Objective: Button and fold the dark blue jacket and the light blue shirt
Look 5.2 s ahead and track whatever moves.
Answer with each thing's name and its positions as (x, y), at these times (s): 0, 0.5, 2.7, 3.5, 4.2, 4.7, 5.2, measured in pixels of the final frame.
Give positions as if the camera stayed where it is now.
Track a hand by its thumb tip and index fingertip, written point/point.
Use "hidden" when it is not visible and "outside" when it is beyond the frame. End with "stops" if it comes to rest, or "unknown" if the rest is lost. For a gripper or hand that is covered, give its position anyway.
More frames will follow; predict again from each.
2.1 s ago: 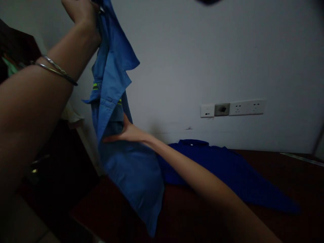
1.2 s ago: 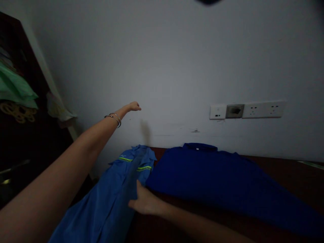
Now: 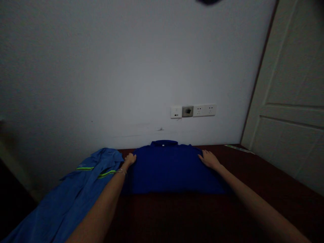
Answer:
dark blue jacket: (170, 169) (170, 169) outside (169, 221) (174, 230) (174, 234) (173, 224)
left hand: (136, 156)/(133, 156) (143, 154)/(139, 152) outside (139, 180)/(140, 175) (134, 189)/(136, 187) (127, 201)/(128, 205) unknown
right hand: (199, 155)/(203, 152) (198, 153)/(201, 151) outside (197, 186)/(186, 173) (211, 172)/(208, 162) (209, 181)/(199, 166) (242, 226)/(228, 228)

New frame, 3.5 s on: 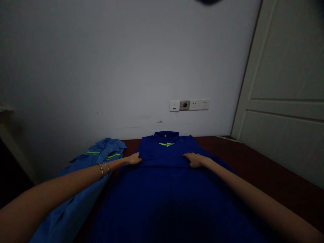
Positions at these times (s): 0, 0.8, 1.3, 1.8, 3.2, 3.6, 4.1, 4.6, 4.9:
left hand: (141, 160)/(142, 157) (138, 162)/(140, 161) (133, 172)/(133, 175) unknown
right hand: (190, 164)/(182, 156) (203, 155)/(200, 147) (200, 160)/(193, 150) (223, 185)/(212, 188) (186, 141)/(183, 141) (188, 140)/(190, 139) (199, 137)/(201, 140) (190, 143)/(190, 138) (243, 117)/(238, 113)

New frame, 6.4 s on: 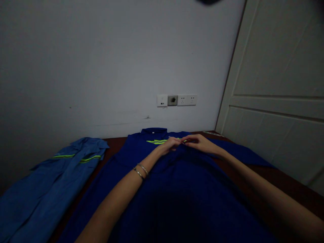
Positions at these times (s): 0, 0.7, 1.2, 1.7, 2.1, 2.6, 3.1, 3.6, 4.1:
dark blue jacket: (159, 184) (154, 177) (154, 175) stops
left hand: (181, 147)/(183, 146) (156, 141)/(154, 137) (154, 139)/(154, 138) (158, 142)/(157, 142) (158, 141)/(158, 141) (155, 137)/(156, 137) (156, 137)/(158, 137) stops
right hand: (186, 145)/(181, 143) (162, 140)/(160, 134) (156, 138)/(156, 138) (159, 140)/(159, 142) (161, 139)/(160, 140) (160, 137)/(159, 137) (160, 136)/(158, 137) (160, 139)/(159, 137) (162, 140)/(161, 138)

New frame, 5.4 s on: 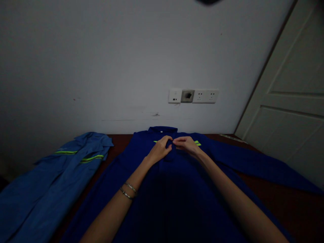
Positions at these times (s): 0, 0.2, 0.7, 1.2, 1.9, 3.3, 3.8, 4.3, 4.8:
right hand: (173, 143)/(173, 142) (174, 142)/(174, 142) (172, 144)/(172, 144) (174, 141)/(174, 142) (175, 142)/(175, 143) (183, 137)/(181, 137) (178, 150)/(175, 148) (156, 149)/(155, 149) (143, 151)/(146, 151)

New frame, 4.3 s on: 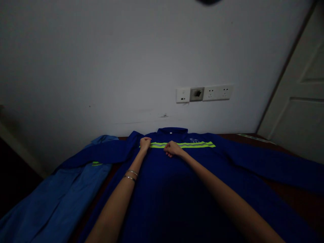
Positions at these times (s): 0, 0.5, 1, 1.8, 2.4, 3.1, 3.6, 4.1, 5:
left hand: (150, 141)/(151, 139) (149, 156)/(151, 155) (150, 153)/(152, 152) (150, 151)/(152, 150) (148, 147)/(151, 145) (151, 143)/(152, 147) (173, 153)/(174, 155) (191, 151)/(189, 154) (192, 143)/(191, 146)
right hand: (165, 151)/(165, 151) (153, 153)/(155, 153) (152, 150)/(156, 150) (153, 149)/(154, 150) (153, 148)/(151, 147) (160, 135)/(158, 134) (200, 147)/(201, 149) (198, 152)/(202, 157) (198, 149)/(199, 151)

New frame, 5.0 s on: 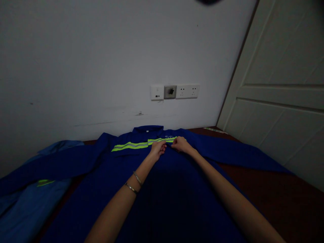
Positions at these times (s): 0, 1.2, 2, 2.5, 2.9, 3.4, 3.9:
left hand: (166, 141)/(165, 144) (163, 145)/(162, 138) (171, 146)/(172, 147) (171, 147)/(171, 148) (169, 146)/(170, 148) (170, 146)/(171, 147) (171, 146)/(172, 146)
right hand: (172, 146)/(173, 148) (171, 147)/(172, 149) (172, 143)/(175, 144) (171, 142)/(172, 145) (172, 144)/(170, 144) (171, 144)/(169, 144) (174, 140)/(171, 139)

